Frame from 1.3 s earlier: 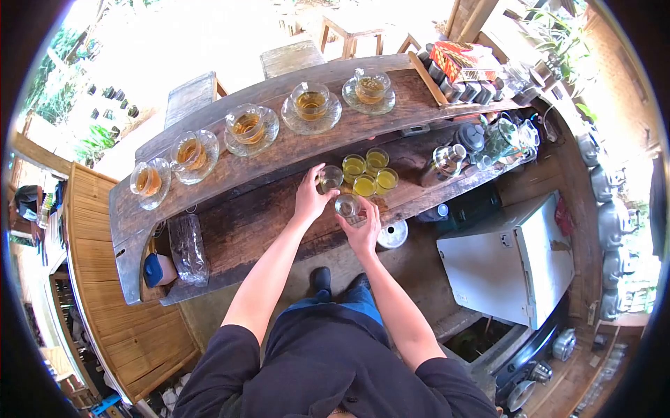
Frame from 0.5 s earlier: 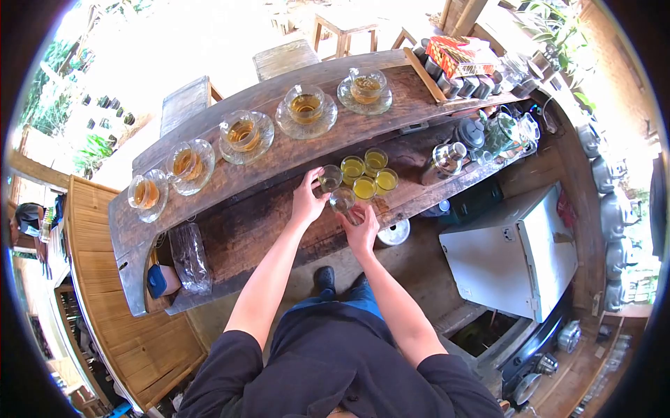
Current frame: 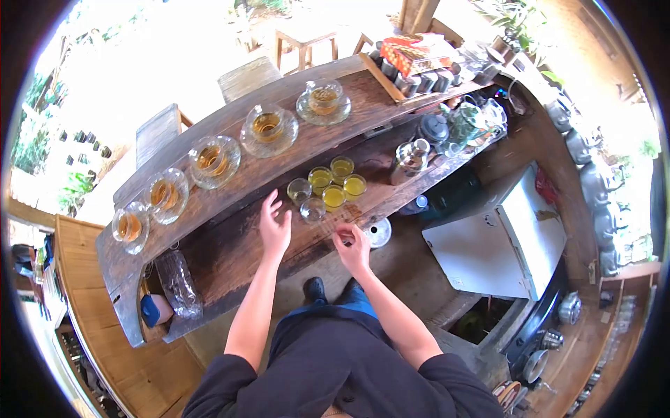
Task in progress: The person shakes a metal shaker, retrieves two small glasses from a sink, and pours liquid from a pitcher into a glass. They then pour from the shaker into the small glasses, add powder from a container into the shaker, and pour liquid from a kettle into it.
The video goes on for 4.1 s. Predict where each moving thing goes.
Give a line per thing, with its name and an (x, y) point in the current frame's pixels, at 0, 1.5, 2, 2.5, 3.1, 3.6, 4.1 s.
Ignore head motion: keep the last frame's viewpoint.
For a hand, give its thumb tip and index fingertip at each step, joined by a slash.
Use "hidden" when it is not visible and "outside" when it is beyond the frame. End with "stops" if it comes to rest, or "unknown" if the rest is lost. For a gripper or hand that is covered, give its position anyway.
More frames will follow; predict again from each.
steel cocktail shaker: (409, 161) (424, 176) (418, 175) (428, 177) (410, 201) (347, 227) (337, 219)
small steel shaker cap: (421, 147) (448, 160) (456, 153) (450, 158) (438, 147) (388, 179) (383, 182)
left hand: (290, 213)/(276, 193) (450, 183)/(424, 153) (447, 187)/(419, 157) (456, 187)/(429, 158) (441, 208)/(407, 182) (377, 236)/(336, 208) (364, 237)/(317, 195)
right hand: (335, 233)/(342, 228) (448, 167)/(447, 154) (464, 170)/(453, 153) (456, 176)/(445, 155) (441, 168)/(433, 150) (381, 189)/(385, 173) (340, 265)/(357, 194)

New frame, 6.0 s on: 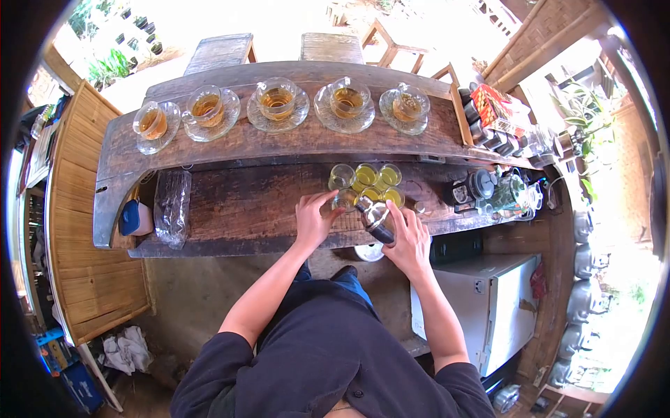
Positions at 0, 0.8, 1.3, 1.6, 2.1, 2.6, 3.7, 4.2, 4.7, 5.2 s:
steel cocktail shaker: (378, 219) (379, 218) (382, 218) (382, 216) (389, 214) (391, 213) (387, 214) (377, 207) (375, 193) (376, 192)
right hand: (388, 245)/(390, 201) (394, 241)/(389, 198) (399, 240)/(391, 198) (401, 237)/(390, 196) (405, 234)/(394, 195) (409, 234)/(398, 195) (403, 233)/(394, 195) (379, 234)/(394, 185) (389, 219)/(387, 171) (396, 214)/(383, 170)

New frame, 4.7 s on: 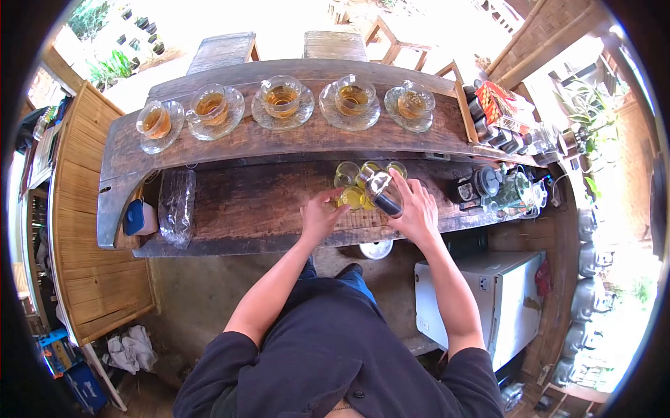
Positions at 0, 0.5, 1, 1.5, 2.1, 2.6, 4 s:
steel cocktail shaker: (381, 191) (382, 190) (385, 187) (388, 186) (388, 185) (387, 185) (390, 209)
right hand: (395, 217)/(394, 169) (402, 211)/(389, 168) (408, 205)/(390, 165) (411, 202)/(391, 163) (412, 197)/(388, 163) (412, 196)/(389, 162) (413, 217)/(388, 188)

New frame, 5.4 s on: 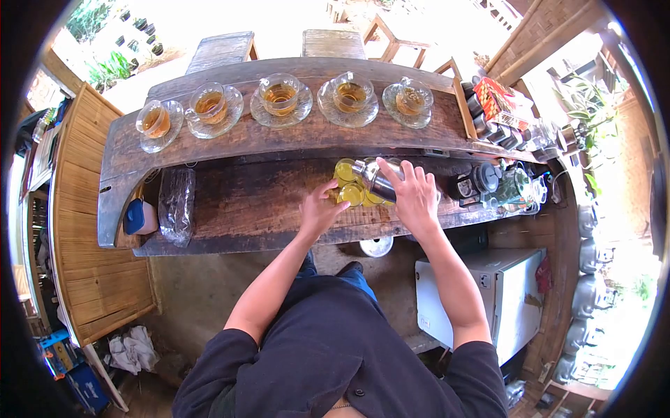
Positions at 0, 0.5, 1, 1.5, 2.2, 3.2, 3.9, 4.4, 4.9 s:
steel cocktail shaker: (380, 181) (392, 181) (459, 179) (452, 171) stops
glass pitcher with orange print: hidden hidden (533, 194) (533, 194) (533, 194) (533, 194) (531, 195) (543, 210) (557, 223)
small clear measuring jigger: hidden hidden hidden (486, 205) (486, 205) (486, 207) (493, 217) (524, 215) (534, 212)
left hand: (349, 204)/(336, 182) (347, 205)/(334, 179) (397, 212)/(390, 190) (449, 173)/(439, 159) (461, 179)/(444, 160) (494, 218)/(488, 196) (505, 221)/(499, 212) (531, 222)/(531, 208) (541, 219)/(541, 207)
right hand: (403, 193)/(382, 159) (387, 209)/(412, 159) (436, 192)/(469, 174) (436, 184)/(459, 162) (441, 200)/(464, 176) (542, 215)/(544, 212) (535, 201)/(533, 209) (549, 212)/(546, 220) (560, 222)/(560, 227)

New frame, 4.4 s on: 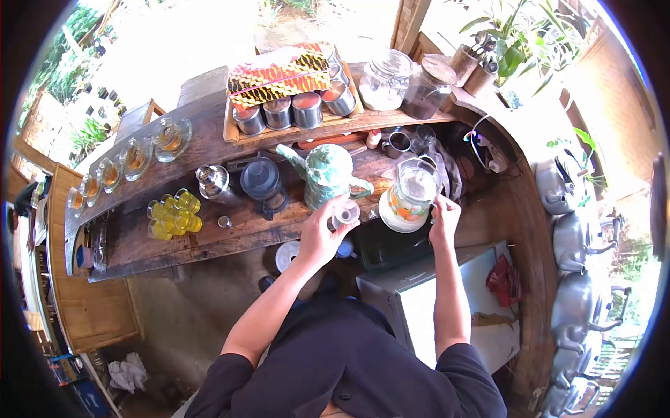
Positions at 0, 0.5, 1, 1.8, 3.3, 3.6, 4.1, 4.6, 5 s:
glass pitcher with orange print: (410, 194) (408, 215) (401, 219) (400, 223) (401, 224) (400, 224) (400, 223) (401, 219) (404, 214)
small clear measuring jigger: (344, 214) (355, 205) (347, 214) (349, 219) (354, 221) (354, 220) (355, 221) (355, 219) (356, 209)
left hand: (354, 223)/(344, 201) (364, 215)/(353, 195) (357, 226)/(345, 204) (359, 232)/(349, 210) (365, 234)/(356, 211) (365, 234)/(356, 212) (366, 235)/(356, 212) (366, 233)/(356, 210) (365, 221)/(353, 199)
right hand: (435, 193)/(436, 208) (428, 210)/(446, 218) (413, 215)/(447, 217) (407, 221)/(453, 219) (401, 223)/(450, 218) (401, 223)/(449, 217) (399, 224)/(451, 218) (404, 219)/(452, 214) (419, 206)/(446, 213)

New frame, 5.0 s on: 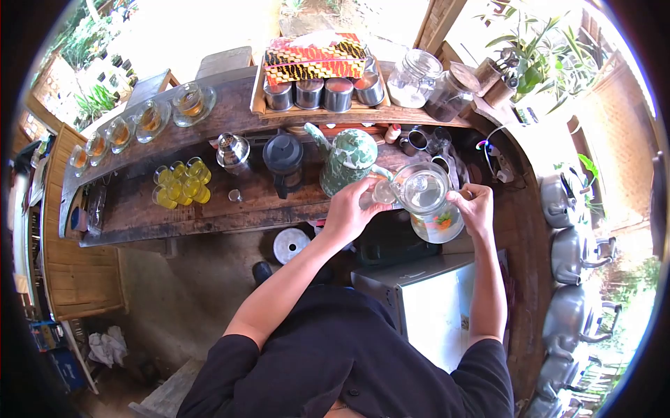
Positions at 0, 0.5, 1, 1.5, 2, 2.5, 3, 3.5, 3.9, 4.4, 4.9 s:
glass pitcher with orange print: (428, 201) (425, 188) (416, 169) (410, 167) stops
small clear measuring jigger: (378, 193) (381, 188) (378, 189) (375, 189) (362, 193) (304, 208) (194, 213) (141, 213) (136, 212) (146, 202) (151, 201)
left hand: (387, 205)/(379, 183) (391, 200)/(383, 177) (387, 200)/(379, 176) (383, 201)/(375, 176) (373, 205)/(362, 181) (316, 218)/(306, 194) (200, 222)/(193, 201) (147, 219)/(140, 202) (140, 217)/(135, 202) (148, 211)/(146, 202) (152, 209)/(152, 204)
right hand: (440, 196)/(462, 208) (458, 180)/(454, 197) (445, 168)/(435, 179) (436, 170)/(426, 179) (436, 181)/(430, 180) (327, 225)/(342, 199) (204, 232)/(205, 200) (150, 223)/(146, 205) (144, 221)/(140, 207) (149, 215)/(150, 203) (152, 214)/(155, 203)

